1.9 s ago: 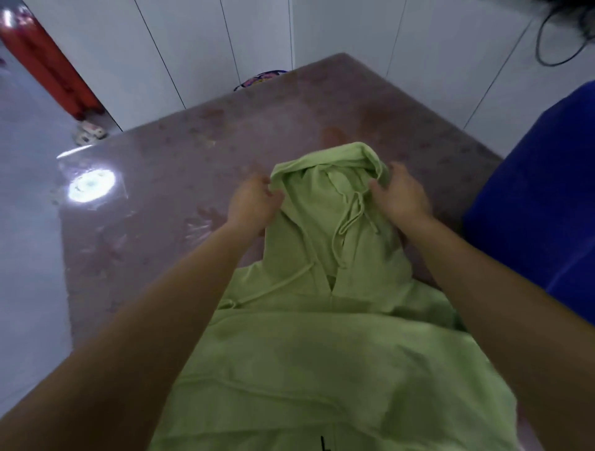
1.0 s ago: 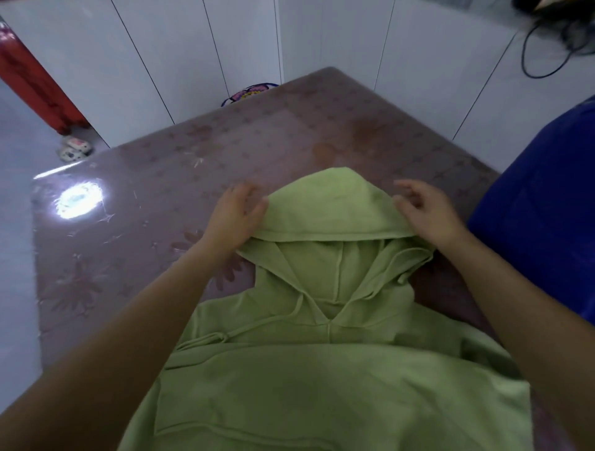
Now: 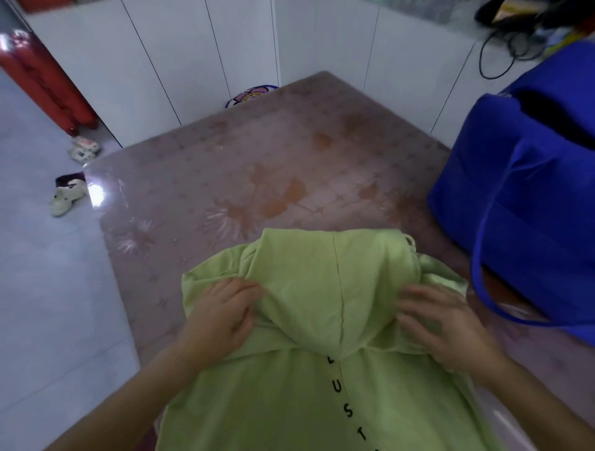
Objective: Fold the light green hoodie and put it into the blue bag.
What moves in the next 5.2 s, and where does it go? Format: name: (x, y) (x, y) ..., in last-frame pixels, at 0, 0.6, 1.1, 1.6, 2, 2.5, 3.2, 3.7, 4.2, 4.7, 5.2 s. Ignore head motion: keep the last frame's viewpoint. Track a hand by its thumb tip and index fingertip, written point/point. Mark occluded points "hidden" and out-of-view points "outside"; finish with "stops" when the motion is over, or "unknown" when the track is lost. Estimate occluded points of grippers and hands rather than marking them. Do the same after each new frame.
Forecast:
light green hoodie: (333, 358) (332, 392) outside outside outside (338, 364) (332, 327) (334, 330) (328, 324) (337, 326) (383, 311)
left hand: (254, 305)/(268, 287) (309, 358)/(300, 306) outside/(159, 433) outside outside (162, 323)/(157, 323) (204, 249)/(202, 266) (313, 301)/(307, 268) (229, 324)/(208, 295) (219, 301)/(197, 255) (462, 309)/(437, 237)
right hand: (402, 311)/(389, 300) (365, 358)/(363, 303) outside outside outside (516, 350)/(521, 315) (435, 243)/(447, 248) (321, 284)/(324, 253) (328, 331)/(327, 300) (334, 358)/(348, 308) (442, 256)/(441, 246)

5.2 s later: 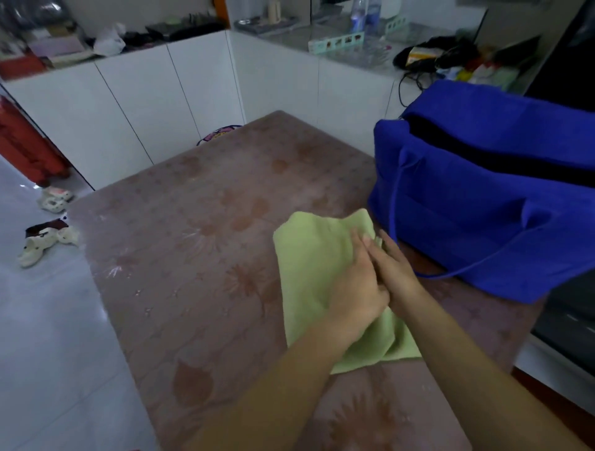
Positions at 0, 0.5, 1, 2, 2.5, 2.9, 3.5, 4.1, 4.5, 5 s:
light green hoodie: (327, 284) (348, 294) (340, 304) (505, 352) (517, 125) (478, 183) (479, 189) (464, 184) (452, 180) (474, 193)
blue bag: (483, 186) (483, 186) (483, 186) (483, 186) (483, 186) (483, 186) (483, 186) (483, 186) (483, 186) (532, 174)
left hand: (381, 271)/(355, 220) (353, 308)/(335, 268) (321, 292)/(273, 263) (463, 338)/(418, 237) (514, 124)/(459, 92) (449, 182)/(438, 185) (450, 182)/(424, 174) (436, 190)/(407, 177) (444, 204)/(424, 175) (475, 177)/(443, 154)
right hand: (361, 234)/(367, 231) (371, 272)/(398, 242) (371, 288)/(404, 250) (570, 320)/(531, 271) (524, 99)/(495, 100) (472, 176)/(458, 180) (475, 177)/(457, 185) (462, 161)/(455, 163) (465, 190)/(447, 174) (520, 147)/(513, 131)

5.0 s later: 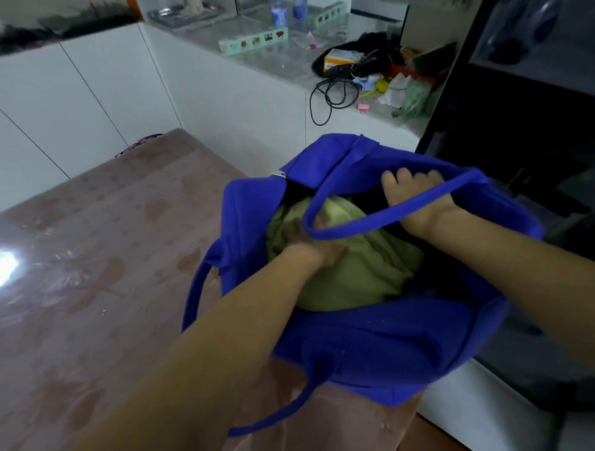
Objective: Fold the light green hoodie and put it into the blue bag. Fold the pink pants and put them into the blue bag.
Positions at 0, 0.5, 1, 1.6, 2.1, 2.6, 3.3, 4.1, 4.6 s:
light green hoodie: (346, 262) (354, 252) (313, 246) (313, 246) hidden hidden hidden hidden hidden
blue bag: (372, 274) (378, 261) (379, 256) (314, 213) stops
left hand: (349, 241)/(320, 206) (345, 262)/(329, 240) (281, 323)/(290, 295) outside unknown
right hand: (398, 204)/(392, 182) (408, 102)/(421, 85) (331, 332)/(334, 292) outside unknown

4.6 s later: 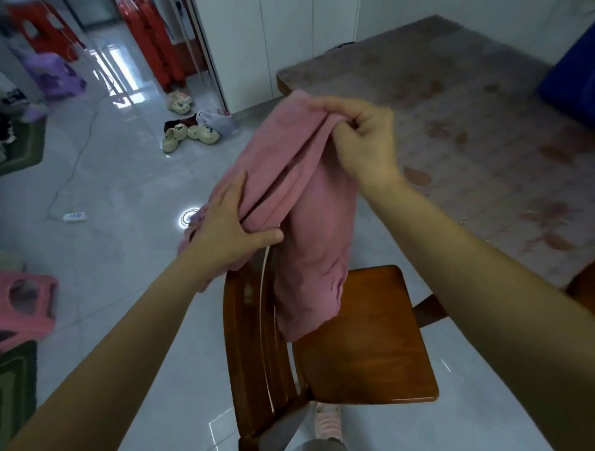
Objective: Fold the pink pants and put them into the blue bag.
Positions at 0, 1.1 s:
pink pants: (293, 200) outside
left hand: (283, 227)/(242, 170) outside
right hand: (335, 125)/(312, 99) outside

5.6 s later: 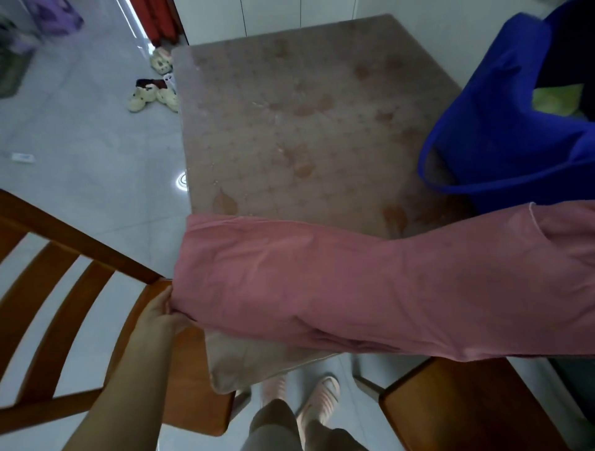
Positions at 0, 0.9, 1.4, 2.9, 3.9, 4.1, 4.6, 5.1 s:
pink pants: hidden hidden hidden (268, 240) (323, 257) (312, 254) (302, 253) (288, 244)

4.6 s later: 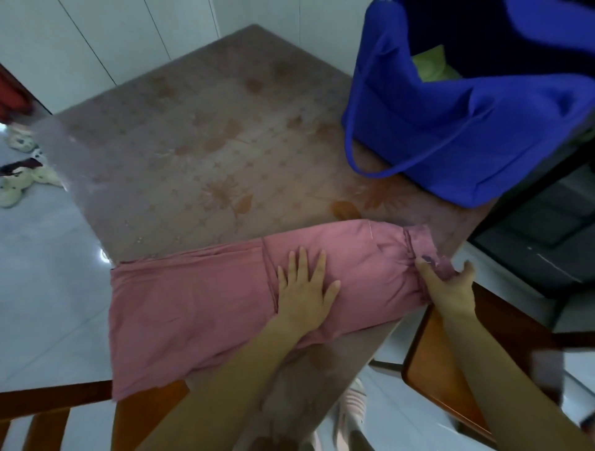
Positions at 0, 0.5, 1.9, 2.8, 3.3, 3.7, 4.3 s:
pink pants: (279, 288) (266, 296) (209, 305) (293, 265) (288, 264) (289, 266) (390, 118)
left hand: (342, 279)/(321, 250) (349, 233)/(340, 216) (155, 303)/(108, 292) (266, 265)/(221, 259) (236, 253)/(214, 232) (252, 259)/(203, 225) (316, 114)/(314, 81)
right hand: (416, 261)/(466, 258) (369, 242)/(425, 195) (259, 282)/(282, 240) (333, 278)/(354, 246) (316, 284)/(333, 250) (342, 261)/(364, 234) (458, 127)/(447, 98)

